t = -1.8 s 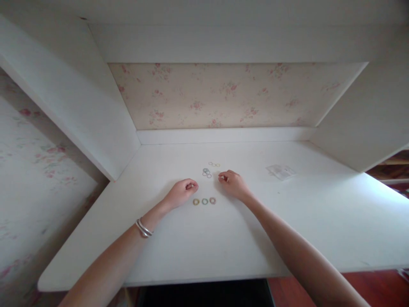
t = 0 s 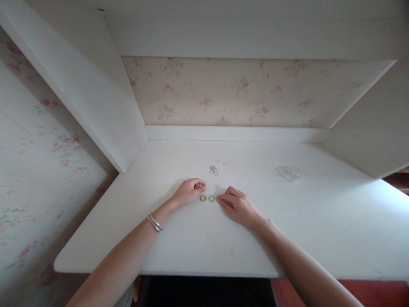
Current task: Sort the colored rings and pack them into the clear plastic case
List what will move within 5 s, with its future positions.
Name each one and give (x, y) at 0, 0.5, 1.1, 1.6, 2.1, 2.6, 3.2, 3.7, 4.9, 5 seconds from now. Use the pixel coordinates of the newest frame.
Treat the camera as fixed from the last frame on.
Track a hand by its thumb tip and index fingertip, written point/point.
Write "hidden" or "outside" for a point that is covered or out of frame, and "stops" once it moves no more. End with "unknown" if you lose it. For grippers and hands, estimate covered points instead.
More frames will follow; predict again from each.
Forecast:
small pink ring: (217, 161) (217, 161) (219, 161) (221, 191) (224, 198) hidden hidden hidden hidden hidden
left hand: (205, 187)/(206, 188) (211, 172)/(211, 172) (217, 162)/(217, 164) (221, 189)/(220, 192) (223, 198)/(222, 201) (213, 189)/(214, 191) (200, 187)/(202, 188) (200, 188)/(201, 189) (197, 184)/(199, 185) (196, 184)/(198, 184)
right hand: (222, 201)/(218, 200) (231, 191)/(227, 192) (240, 186)/(237, 187) (239, 186)/(235, 187) (237, 186)/(234, 188) (232, 193)/(229, 194) (223, 196)/(220, 199) (222, 197)/(219, 199) (214, 166)/(213, 168) (215, 165)/(215, 167)

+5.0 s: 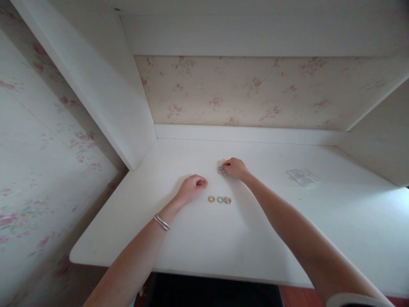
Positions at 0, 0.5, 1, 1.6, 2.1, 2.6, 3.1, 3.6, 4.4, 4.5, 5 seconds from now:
small blue-grey ring: (222, 166) (226, 165) (236, 195) (236, 199) (236, 199) (236, 199) (236, 199) hidden hidden hidden hidden
small blue-grey ring: hidden hidden hidden hidden (226, 172) (239, 178) (240, 194) (236, 200) hidden hidden hidden
left hand: (205, 184)/(207, 184) (205, 181)/(205, 181) (205, 182)/(206, 181) (208, 182)/(207, 182) (208, 183)/(207, 183) (208, 184)/(208, 184) (208, 185)/(209, 185) (208, 186)/(208, 185) (209, 184)/(208, 183) (210, 181)/(210, 180) (222, 169)/(222, 170)
right hand: (224, 166)/(223, 168) (229, 163)/(228, 164) (239, 194)/(236, 197) (243, 191)/(238, 193) (232, 175)/(226, 173) (243, 180)/(241, 183) (244, 194)/(240, 196) (240, 201)/(236, 203) (246, 198)/(241, 200) (250, 192)/(245, 194) (252, 190)/(248, 193)

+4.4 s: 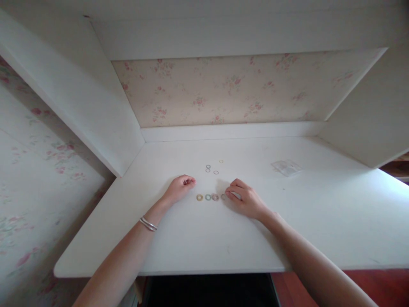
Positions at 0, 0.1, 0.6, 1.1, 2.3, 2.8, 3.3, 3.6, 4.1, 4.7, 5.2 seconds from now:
small blue-grey ring: (208, 167) (208, 167) (208, 167) (208, 167) (208, 167) (205, 167) (203, 168) (218, 187) (222, 196) (222, 196) hidden
left hand: (195, 183)/(195, 182) (196, 180)/(197, 179) (208, 167)/(209, 168) (209, 168)/(209, 169) (198, 182)/(200, 183) (192, 183)/(194, 185) (193, 185)/(196, 186) (193, 185)/(196, 186) (194, 184)/(196, 184) (194, 185)/(196, 185) (203, 181)/(204, 180)
right hand: (229, 193)/(225, 195) (233, 186)/(229, 189) (236, 184)/(233, 188) (236, 183)/(233, 186) (226, 178)/(223, 180) (206, 168)/(207, 169) (205, 166)/(205, 169) (220, 185)/(218, 189) (226, 196)/(224, 201) (225, 198)/(223, 201) (236, 186)/(234, 188)

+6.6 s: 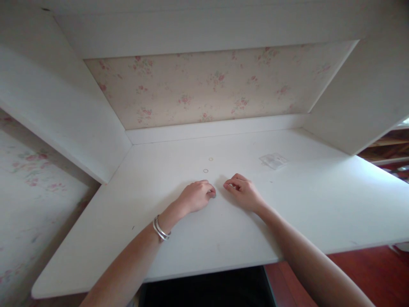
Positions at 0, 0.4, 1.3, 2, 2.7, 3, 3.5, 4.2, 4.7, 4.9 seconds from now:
small yellow ring: (211, 159) (211, 159) (211, 159) (211, 159) (211, 159) (211, 159) (211, 159) (210, 165) (190, 193) (189, 198)
small blue-grey ring: (206, 171) (206, 171) (216, 186) (212, 195) hidden hidden hidden hidden hidden hidden
left hand: (214, 193)/(216, 195) (187, 183)/(188, 184) (182, 187)/(185, 188) (183, 187)/(185, 187) (183, 187)/(185, 188) (183, 187)/(185, 188) (195, 178)/(196, 178) (210, 165)/(209, 168) (190, 190)/(192, 192) (187, 197)/(189, 200)
right hand: (226, 185)/(224, 187) (217, 179)/(215, 180) (217, 187)/(214, 190) (214, 203)/(212, 204) (214, 201)/(215, 202) (214, 195)/(213, 197) (225, 183)/(222, 184) (232, 182)/(226, 179) stops

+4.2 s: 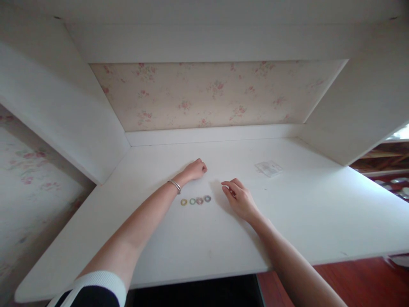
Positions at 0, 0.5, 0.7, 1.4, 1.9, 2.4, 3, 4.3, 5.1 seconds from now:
clear plastic case tray: (268, 169) (268, 169) (268, 169) (268, 169) (256, 171) (250, 169) (180, 181) (185, 184) (188, 185)
clear plastic case lid: (268, 167) (268, 167) (268, 167) (268, 167) (256, 169) (250, 167) (181, 177) (231, 176) (227, 179)
small yellow ring: (206, 170) (185, 197) (183, 202) (183, 202) hidden hidden hidden hidden hidden
left hand: (206, 170)/(206, 172) (185, 194)/(187, 197) (182, 201)/(183, 204) (181, 202)/(183, 204) (178, 196)/(180, 196) (178, 192)/(179, 193) (178, 177)/(184, 169) (189, 194)/(181, 172) (187, 193)/(190, 191)
right hand: (226, 188)/(221, 185) (222, 190)/(218, 188) (224, 189)/(220, 187) (263, 173)/(279, 166) (249, 172)/(263, 166) (245, 167)/(255, 162) (186, 186)/(182, 175) (237, 168)/(235, 175) (230, 171)/(232, 173)

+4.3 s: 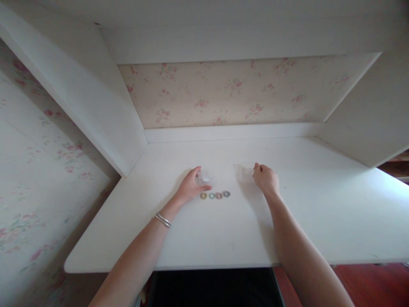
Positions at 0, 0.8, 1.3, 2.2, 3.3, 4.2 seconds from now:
small yellow ring: hidden hidden hidden (204, 197) (206, 171) (203, 174)
left hand: (210, 188)/(201, 167) (208, 186)/(210, 186) (204, 187)/(210, 187) (206, 201)/(207, 199) (206, 170)/(207, 174) (197, 187)/(199, 192)
right hand: (257, 164)/(253, 172) (250, 167)/(250, 170) (246, 170)/(246, 171) (230, 175)/(227, 177) (222, 181)/(220, 185) (206, 199)/(204, 202)

